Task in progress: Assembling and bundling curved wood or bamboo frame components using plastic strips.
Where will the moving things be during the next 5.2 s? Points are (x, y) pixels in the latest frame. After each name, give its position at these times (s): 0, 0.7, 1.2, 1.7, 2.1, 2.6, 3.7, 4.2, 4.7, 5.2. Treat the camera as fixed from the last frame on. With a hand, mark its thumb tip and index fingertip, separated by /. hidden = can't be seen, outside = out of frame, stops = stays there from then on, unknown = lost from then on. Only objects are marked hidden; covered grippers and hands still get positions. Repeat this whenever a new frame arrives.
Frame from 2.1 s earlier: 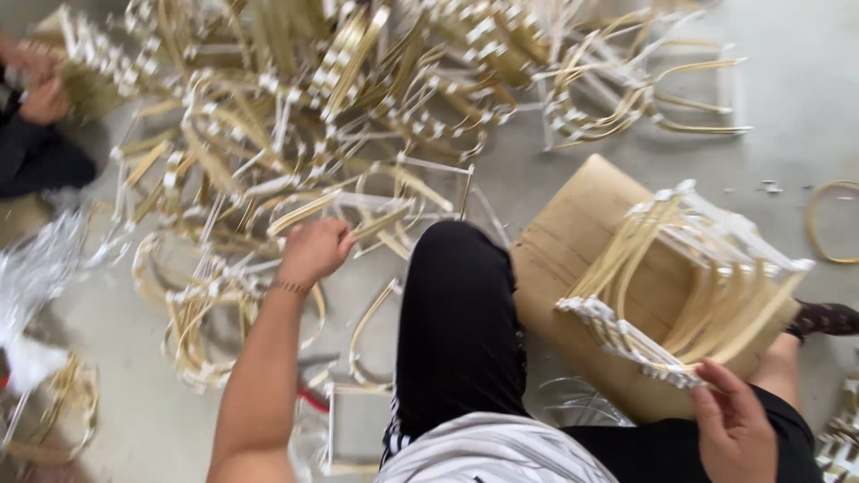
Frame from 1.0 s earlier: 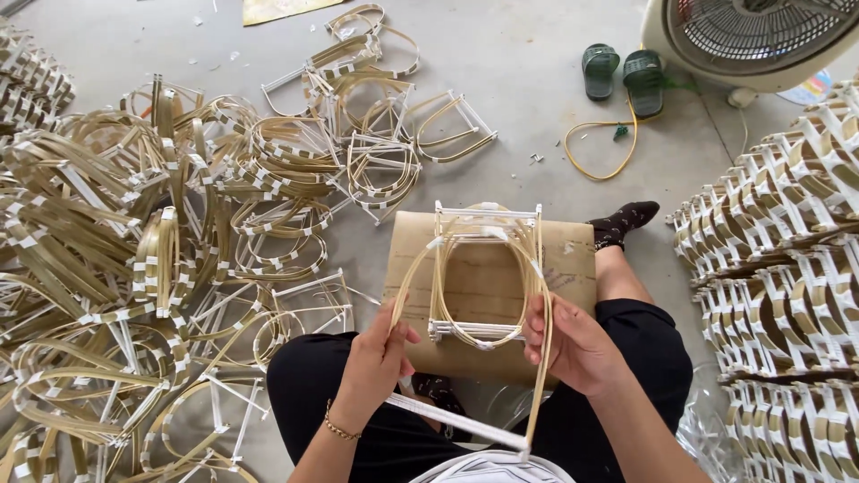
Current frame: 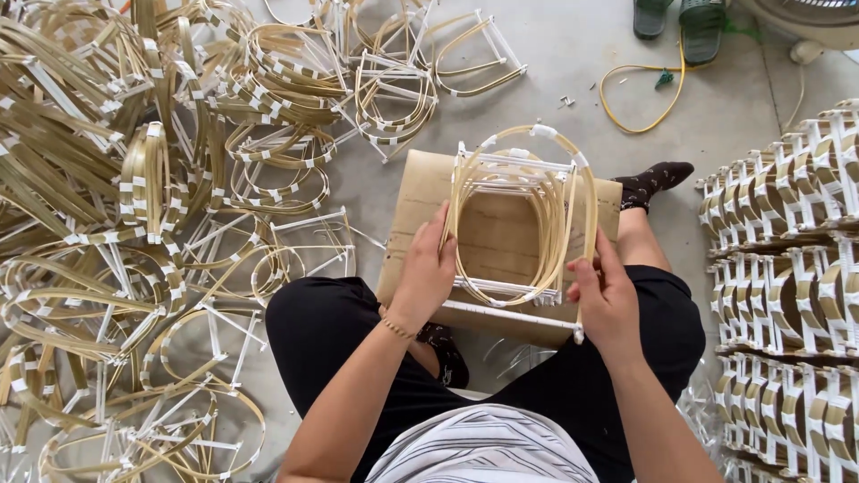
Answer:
U-shaped bamboo frame with white crossbar: hidden hidden (335, 383) (327, 442) (302, 176) (506, 234) (521, 227) (508, 223) hidden hidden
left hand: (454, 241)/(446, 199) (451, 226)/(430, 185) (317, 377)/(297, 386) (263, 379)/(262, 376) (236, 253)/(198, 221) (416, 217)/(396, 174) (455, 206)/(448, 177) (455, 215)/(451, 188) (230, 251)/(224, 262) (256, 258)/(248, 268)

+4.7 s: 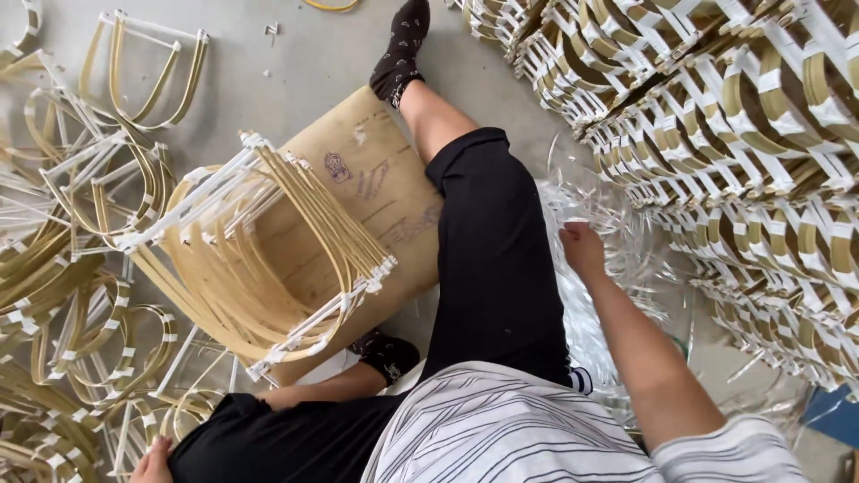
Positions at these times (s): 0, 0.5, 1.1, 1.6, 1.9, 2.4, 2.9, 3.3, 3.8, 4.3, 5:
white plastic tie strip: hidden (606, 242) (480, 187) (434, 228) (448, 244) (400, 216) (387, 205) (385, 208) (378, 197) (293, 235) (330, 245)
left hand: (163, 422)/(173, 427) (179, 415)/(187, 420) (358, 221)/(361, 216) (405, 227)/(407, 228) (402, 220)/(408, 220) (394, 230)/(396, 233) (322, 239)/(310, 228) (282, 268)/(284, 268) (278, 272)/(281, 273) (267, 277)/(263, 264) (310, 233)/(337, 234)
right hand: (560, 230)/(566, 224) (601, 227)/(602, 232) (400, 133)/(406, 132) (390, 177)/(395, 186) (396, 210)/(404, 215) (408, 208)/(413, 203) (420, 190)/(424, 184) (463, 162)/(470, 187) (429, 138)/(421, 121) (320, 237)/(314, 223) (300, 265)/(288, 259)

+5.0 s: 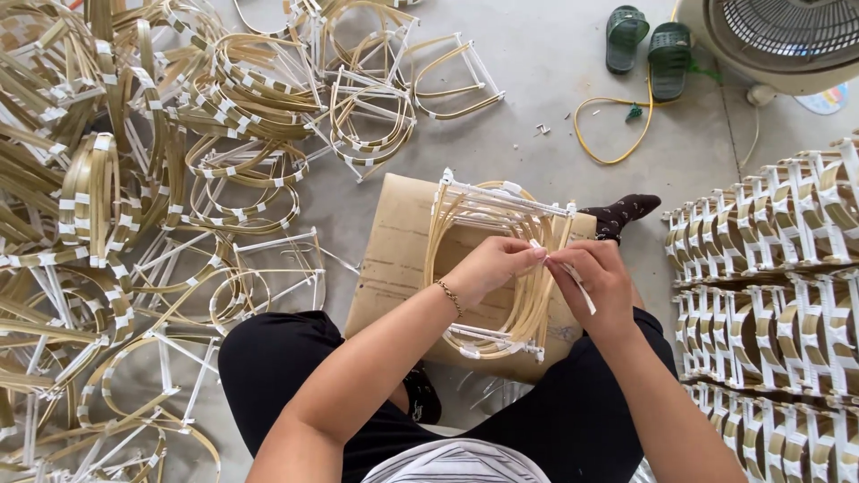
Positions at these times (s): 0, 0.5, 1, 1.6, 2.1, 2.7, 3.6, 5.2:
white plastic tie strip: (564, 268) (545, 268) (561, 282) (581, 260) (560, 258) (550, 254) (571, 269) (568, 249)
left hand: (542, 249)/(545, 264) (499, 235)/(498, 239) (554, 240)/(551, 251) (581, 277)/(581, 265) (564, 248)/(556, 259) (544, 253)/(546, 241) (550, 267)/(545, 259) unknown
right hand: (550, 263)/(556, 254) (589, 296)/(586, 295) (608, 266)/(608, 289) (615, 248)/(604, 250) (567, 260)/(561, 258) (560, 252)/(557, 255) (559, 264)/(567, 258) (621, 392)/(621, 393)

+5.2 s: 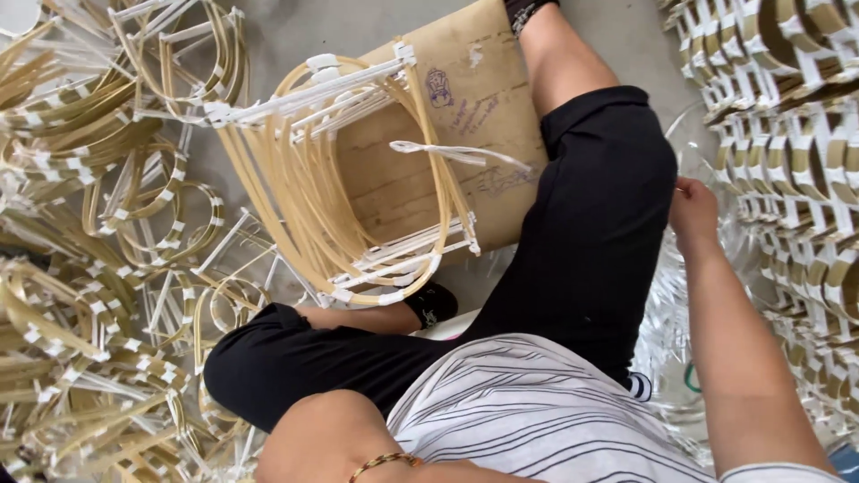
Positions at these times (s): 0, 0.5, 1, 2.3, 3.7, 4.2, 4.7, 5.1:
stack of curved bamboo frames: (349, 181) (349, 181) (349, 181) (438, 150) (356, 227) stops
right hand: (662, 188)/(664, 187) (684, 144)/(682, 144) (712, 127)/(707, 128) (419, 116)/(421, 110) (372, 174)/(380, 169) (347, 190)/(365, 200) (352, 201)/(371, 212) (292, 230)/(282, 224)

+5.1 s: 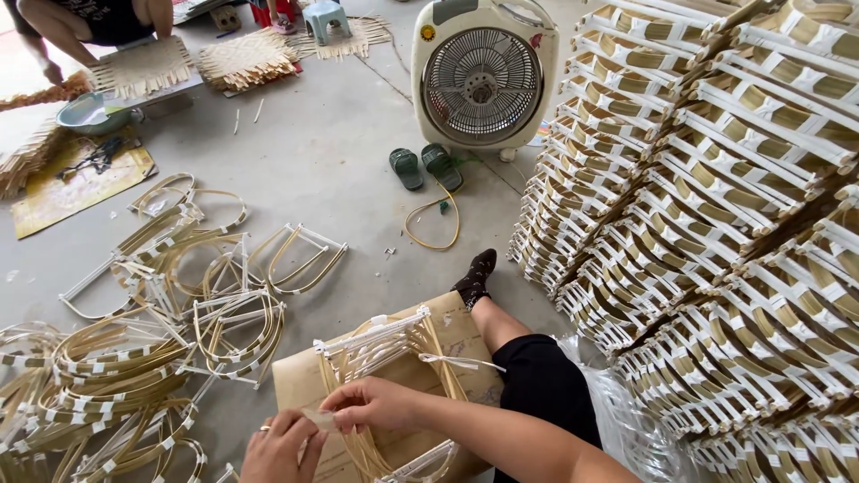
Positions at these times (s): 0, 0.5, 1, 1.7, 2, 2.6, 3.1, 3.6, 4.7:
white plastic tie strip: (319, 419) (325, 423) (358, 431) (347, 401) (348, 409) (351, 430) (345, 421) (340, 418) (334, 440)
left hand: (323, 437)/(321, 425) (345, 415)/(336, 408) (359, 433)/(355, 424) (353, 403)/(360, 399) (326, 412)/(329, 408) (313, 413)/(316, 417) (335, 420)/(336, 418) (336, 416)/(339, 411) (325, 427)/(327, 416)
right hand: (335, 418)/(324, 417) (349, 425)/(351, 426) (365, 431)/(362, 427) (354, 412)/(354, 404) (389, 400)/(394, 397) (366, 401)/(375, 414) (360, 419)/(361, 422) (338, 425)/(332, 420) (340, 434)/(338, 437)

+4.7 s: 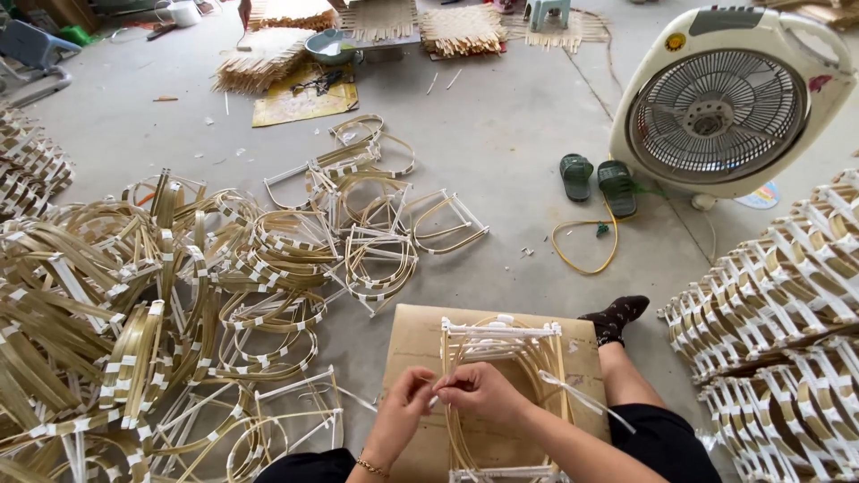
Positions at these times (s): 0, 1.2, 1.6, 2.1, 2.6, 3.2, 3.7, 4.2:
stack of curved bamboo frames: (503, 400) (503, 400) (503, 400) (503, 400) (505, 378) stops
white plastic tie strip: (435, 397) (453, 395) (442, 398) (455, 394) (462, 380) stops
left hand: (424, 381)/(429, 372) (444, 402)/(441, 396) (441, 400)/(442, 396) (428, 397)/(425, 387) (442, 397)/(450, 379) stops
right hand: (441, 394)/(437, 396) (449, 394)/(453, 386) (448, 400)/(450, 393) (505, 392)/(501, 374) (570, 410)/(561, 387) stops

